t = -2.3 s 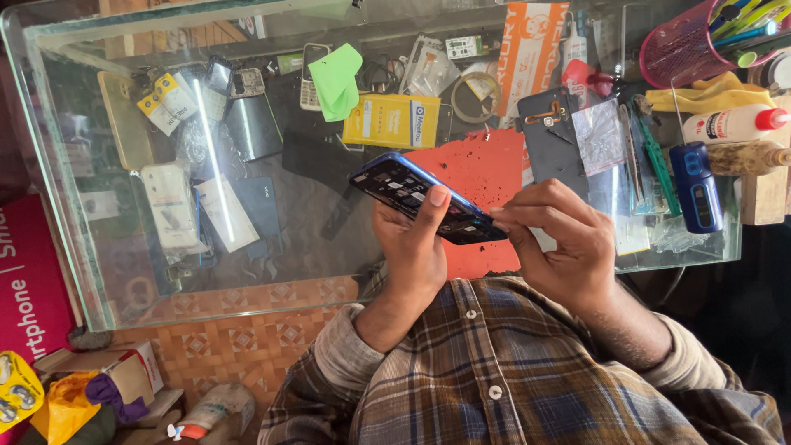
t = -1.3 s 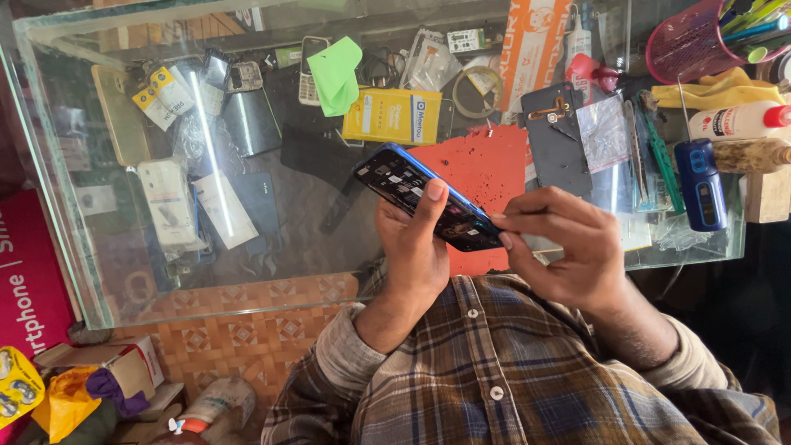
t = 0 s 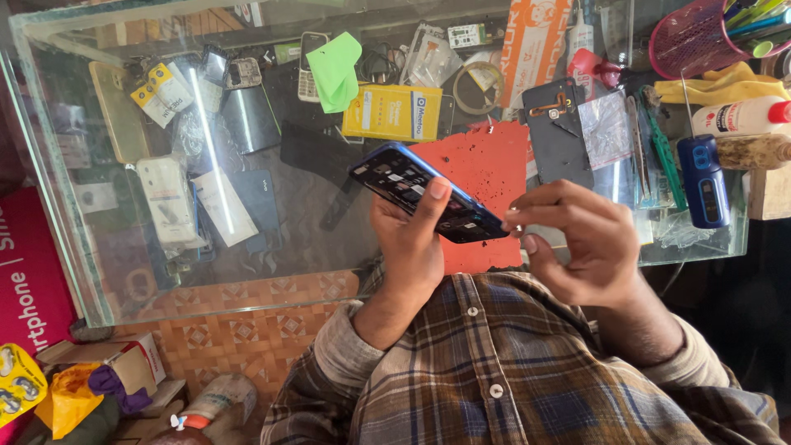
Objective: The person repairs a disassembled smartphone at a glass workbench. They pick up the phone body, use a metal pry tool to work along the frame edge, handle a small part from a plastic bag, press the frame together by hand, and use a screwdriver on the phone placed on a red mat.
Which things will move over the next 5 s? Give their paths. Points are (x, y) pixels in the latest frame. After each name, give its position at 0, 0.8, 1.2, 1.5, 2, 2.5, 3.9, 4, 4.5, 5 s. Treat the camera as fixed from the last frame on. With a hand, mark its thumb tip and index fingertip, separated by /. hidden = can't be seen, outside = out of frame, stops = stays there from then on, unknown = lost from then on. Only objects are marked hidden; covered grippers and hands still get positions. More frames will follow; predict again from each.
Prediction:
left hand: (439, 184)/(425, 180) (456, 204)/(426, 174) (459, 203)/(424, 175) (440, 182)/(419, 165) (453, 187)/(427, 165) (449, 188)/(426, 172) (429, 173)/(417, 168) (428, 173)/(416, 168) (464, 210)/(416, 160) (440, 216)/(438, 168)
right hand: (529, 227)/(516, 216) (507, 222)/(514, 210) (506, 220)/(515, 212) (493, 218)/(497, 203) (505, 214)/(513, 205) (503, 210)/(511, 208) (511, 218)/(500, 199) (512, 218)/(499, 206) (500, 220)/(479, 207) (491, 137)/(491, 132)

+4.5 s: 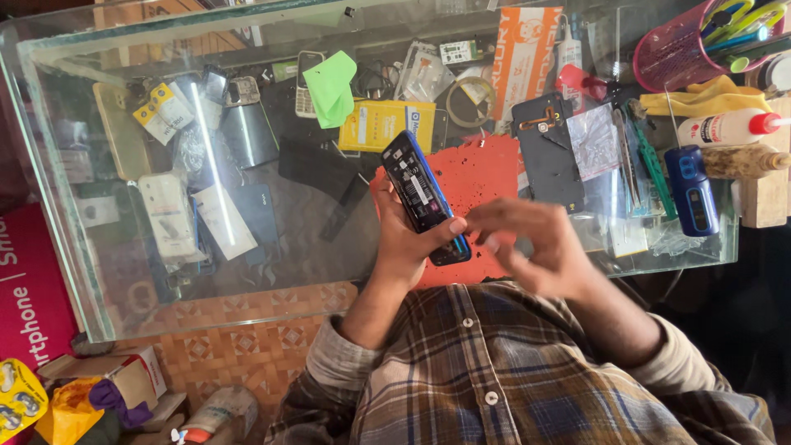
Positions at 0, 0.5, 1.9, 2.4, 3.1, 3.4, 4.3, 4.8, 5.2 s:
blue smartphone with its back removed: (424, 198) (427, 204) (441, 214) (443, 211) (442, 213) (450, 218) (456, 213) (418, 194) (421, 207)
left hand: (459, 220)/(411, 172) (435, 228)/(433, 179) (482, 256)/(423, 164) (497, 257)/(411, 166) (499, 251)/(400, 170) (510, 263)/(417, 179) (506, 262)/(428, 171) (446, 211)/(405, 167) (395, 224)/(457, 170)
right hand: (494, 230)/(473, 218) (485, 149)/(485, 143) (523, 209)/(525, 201) (515, 244)/(514, 232) (511, 248)/(516, 231) (517, 253)/(517, 238) (508, 242)/(506, 232) (628, 175)/(595, 178) (605, 182)/(582, 188)

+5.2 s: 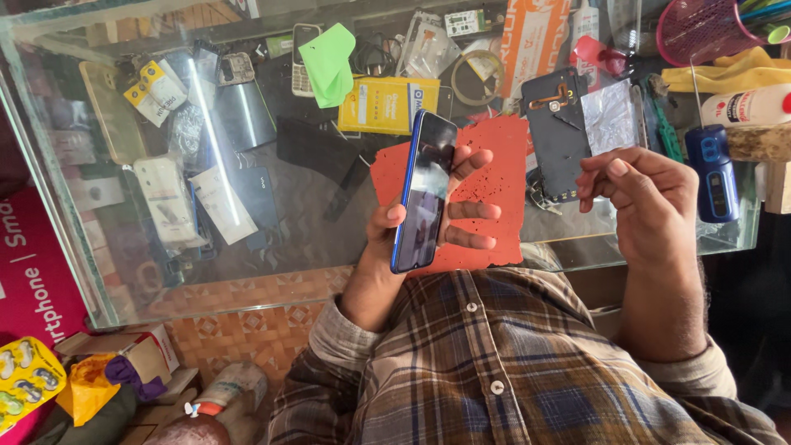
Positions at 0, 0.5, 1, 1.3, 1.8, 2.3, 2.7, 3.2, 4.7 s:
blue smartphone with its back removed: (424, 192) (418, 199) (414, 184) (418, 184) (424, 192) (482, 245) (482, 293) (496, 296) (501, 306)
small thin black strip part: (565, 121) (565, 121) (565, 121) hidden hidden hidden hidden hidden (527, 263)
left hand: (396, 210)/(461, 152) (399, 228)/(451, 155) (438, 216)/(403, 148) (405, 194)/(395, 146) (399, 214)/(378, 155) (311, 234)/(406, 204) (463, 244)/(501, 271) (471, 232)/(521, 286) (478, 221)/(537, 289)
right hand: (618, 165)/(593, 171) (640, 151)/(614, 159) (582, 134)/(585, 130) (570, 128)/(578, 125) (554, 185)/(539, 183) (556, 217)/(544, 207) (528, 251)/(508, 239) (589, 233)/(592, 210) (575, 300)/(527, 265)

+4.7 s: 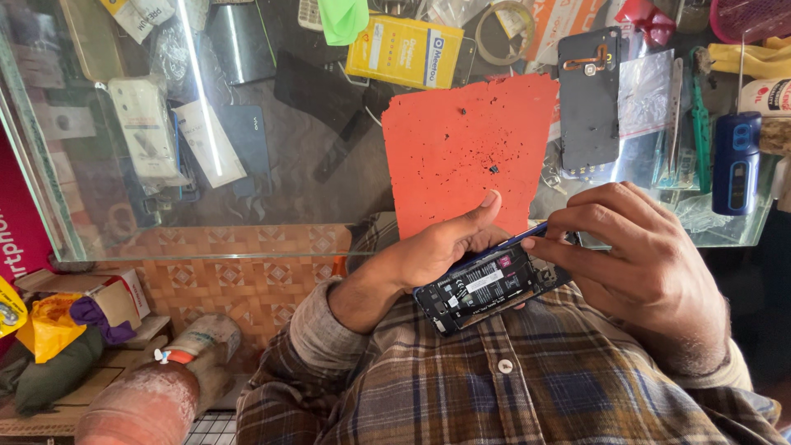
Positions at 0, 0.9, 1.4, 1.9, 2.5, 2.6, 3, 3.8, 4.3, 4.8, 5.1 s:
blue smartphone with its back removed: (497, 279) (496, 279) (496, 280) (497, 283) (506, 197) (502, 195) (510, 199) (497, 234) (500, 272) (492, 282) (493, 283)
small thin black strip part: (539, 235) hidden hidden hidden (548, 215) (545, 202) (527, 214) (524, 239) stops
left hand: (485, 190)/(534, 265) (491, 198)/(537, 266) (496, 203)/(542, 251) (494, 204)/(542, 252) (468, 184)/(509, 167) (475, 190)/(484, 147) (517, 216)/(516, 207) (520, 269)/(517, 260) (492, 245)/(519, 207) (490, 245)/(531, 233) (491, 249)/(530, 237)
right hand: (576, 279)/(534, 239) (555, 255)/(552, 240) (556, 256)/(552, 242) (563, 257)/(555, 243) (546, 212)/(577, 213) (547, 215)/(579, 214) (526, 226)/(563, 242) (541, 251)/(546, 237) (595, 213)/(595, 207) (544, 245)/(550, 233) (545, 244)/(551, 231)

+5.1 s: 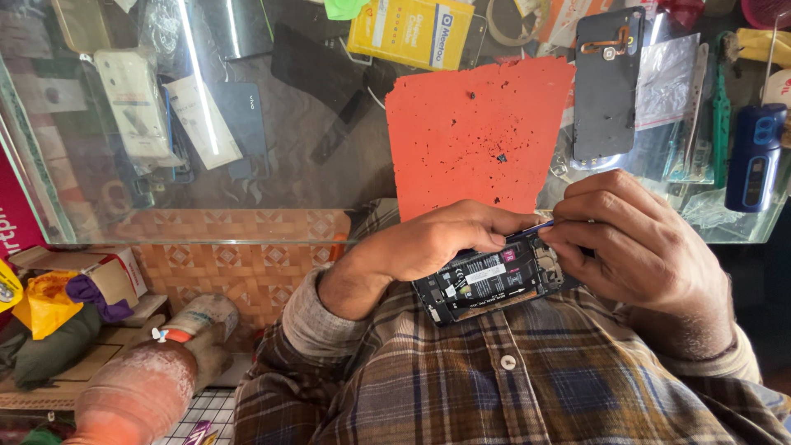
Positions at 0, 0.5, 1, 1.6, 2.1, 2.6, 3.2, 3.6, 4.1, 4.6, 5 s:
blue smartphone with its back removed: (494, 274) (495, 275) (507, 276) (509, 277) (506, 272) (471, 258) (465, 257) (474, 261) (478, 269) (482, 274) (489, 282)
long metal tweezers (pry tool): (696, 103) (696, 103) (696, 103) (696, 103) (696, 103) (696, 103) (699, 160) (701, 203) (628, 213) (612, 204) (618, 213)
left hand: (494, 241)/(534, 229) (502, 246)/(540, 229) (516, 254)/(538, 250) (524, 262)/(516, 267) (514, 244)/(496, 264) (477, 229)/(471, 246) (474, 225)/(492, 234) (491, 234)/(474, 251) (495, 234)/(489, 250) (500, 237)/(487, 256) (505, 242)/(475, 261)
right hand: (550, 237)/(558, 225) (554, 240)/(553, 223) (583, 238)/(574, 213) (552, 247)/(547, 245) (575, 232)/(536, 230) (565, 196)/(531, 196) (699, 141)/(706, 137) (640, 212)/(654, 187) (576, 225)/(599, 204) (579, 220)/(593, 205) (590, 229)/(602, 211)

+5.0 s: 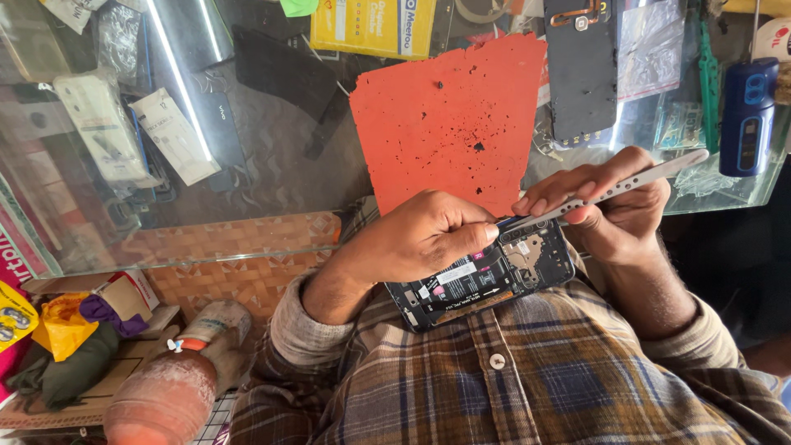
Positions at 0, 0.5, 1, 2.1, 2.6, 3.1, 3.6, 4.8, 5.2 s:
blue smartphone with its back removed: (481, 273) (487, 285) (490, 288) (498, 292) (501, 295) (501, 294) stops
long metal tweezers (pry tool): (606, 193) (621, 211) (630, 208) (656, 222) (660, 228) (688, 210) (557, 255) (547, 238) (653, 239)
left hand: (493, 232)/(466, 253) (501, 246)/(484, 270) (504, 250)/(483, 273) (514, 262)/(504, 272) (515, 268)/(500, 276) (517, 274)/(507, 276) (514, 261)/(491, 277) (505, 264)/(514, 263) (506, 259)/(526, 257)
right hand: (580, 210)/(592, 189) (596, 227)/(608, 204) (601, 225)/(612, 210) (612, 239)/(626, 222) (622, 249)/(632, 231) (692, 219)/(687, 196) (559, 263)/(549, 243) (557, 244)/(565, 222) (645, 234)/(668, 210)

